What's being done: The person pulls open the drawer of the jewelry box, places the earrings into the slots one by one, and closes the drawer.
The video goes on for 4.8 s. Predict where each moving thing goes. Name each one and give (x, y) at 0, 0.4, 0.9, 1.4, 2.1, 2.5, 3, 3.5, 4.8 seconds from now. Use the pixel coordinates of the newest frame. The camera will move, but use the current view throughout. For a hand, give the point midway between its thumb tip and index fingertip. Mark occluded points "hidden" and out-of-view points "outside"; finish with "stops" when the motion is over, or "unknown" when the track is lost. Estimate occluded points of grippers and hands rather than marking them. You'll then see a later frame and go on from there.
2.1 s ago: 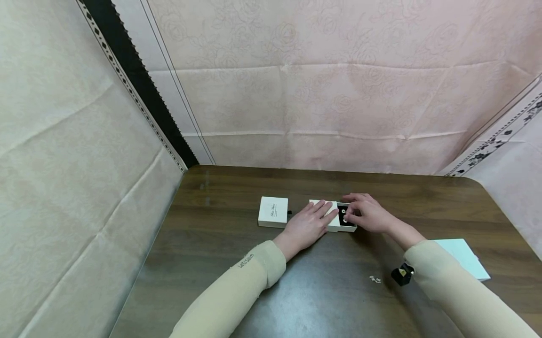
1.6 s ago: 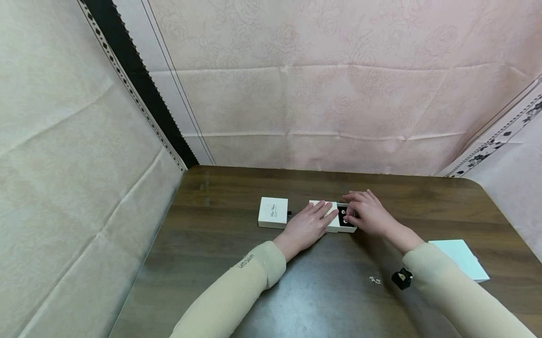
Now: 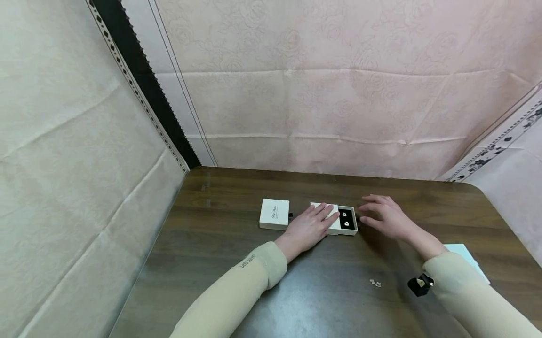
right hand: (358, 215) (355, 220) (355, 222) (353, 222) (346, 221) (341, 220) (338, 221) (347, 224) (409, 252)

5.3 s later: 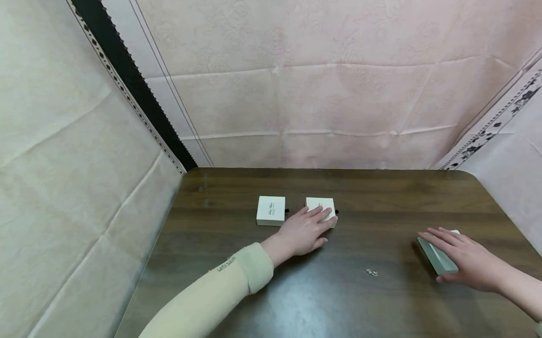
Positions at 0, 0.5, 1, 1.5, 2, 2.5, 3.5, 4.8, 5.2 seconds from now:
mint green jewelry box with drawer: (444, 253) (441, 250) (431, 241) (414, 234) (400, 230) (389, 226) (371, 215) stops
right hand: (424, 256) (429, 252) (418, 245) (402, 239) (388, 235) (377, 230) (358, 219) (384, 223) (381, 229)

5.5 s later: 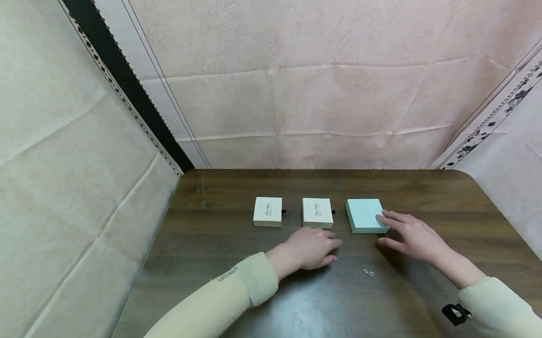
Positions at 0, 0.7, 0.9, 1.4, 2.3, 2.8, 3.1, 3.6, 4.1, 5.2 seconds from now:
left hand: (337, 250) (361, 225) (365, 224) (371, 226) (373, 221) stops
right hand: (376, 229) (386, 222) (387, 220) (392, 215) (383, 212) (382, 215) (382, 216) (383, 217) (386, 217) (402, 217)

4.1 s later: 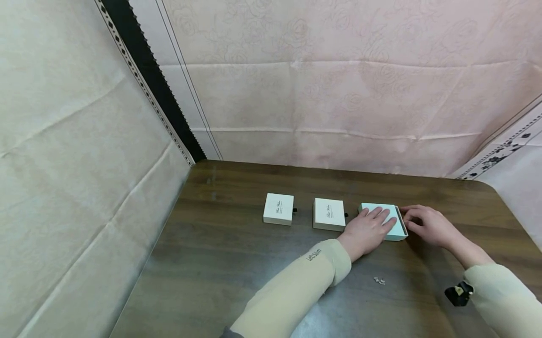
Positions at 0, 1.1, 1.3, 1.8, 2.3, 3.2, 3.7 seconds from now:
right hand: (402, 224) (419, 225) (419, 225) (409, 237) (395, 262) (373, 281) (375, 281)

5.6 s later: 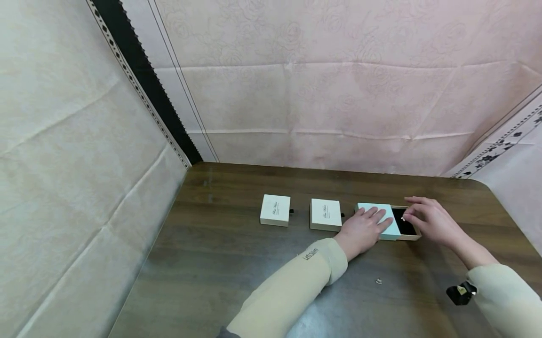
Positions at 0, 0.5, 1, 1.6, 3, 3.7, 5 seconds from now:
right hand: (404, 218) (401, 218) (399, 217) (401, 216) (404, 229) (395, 251) (371, 283)

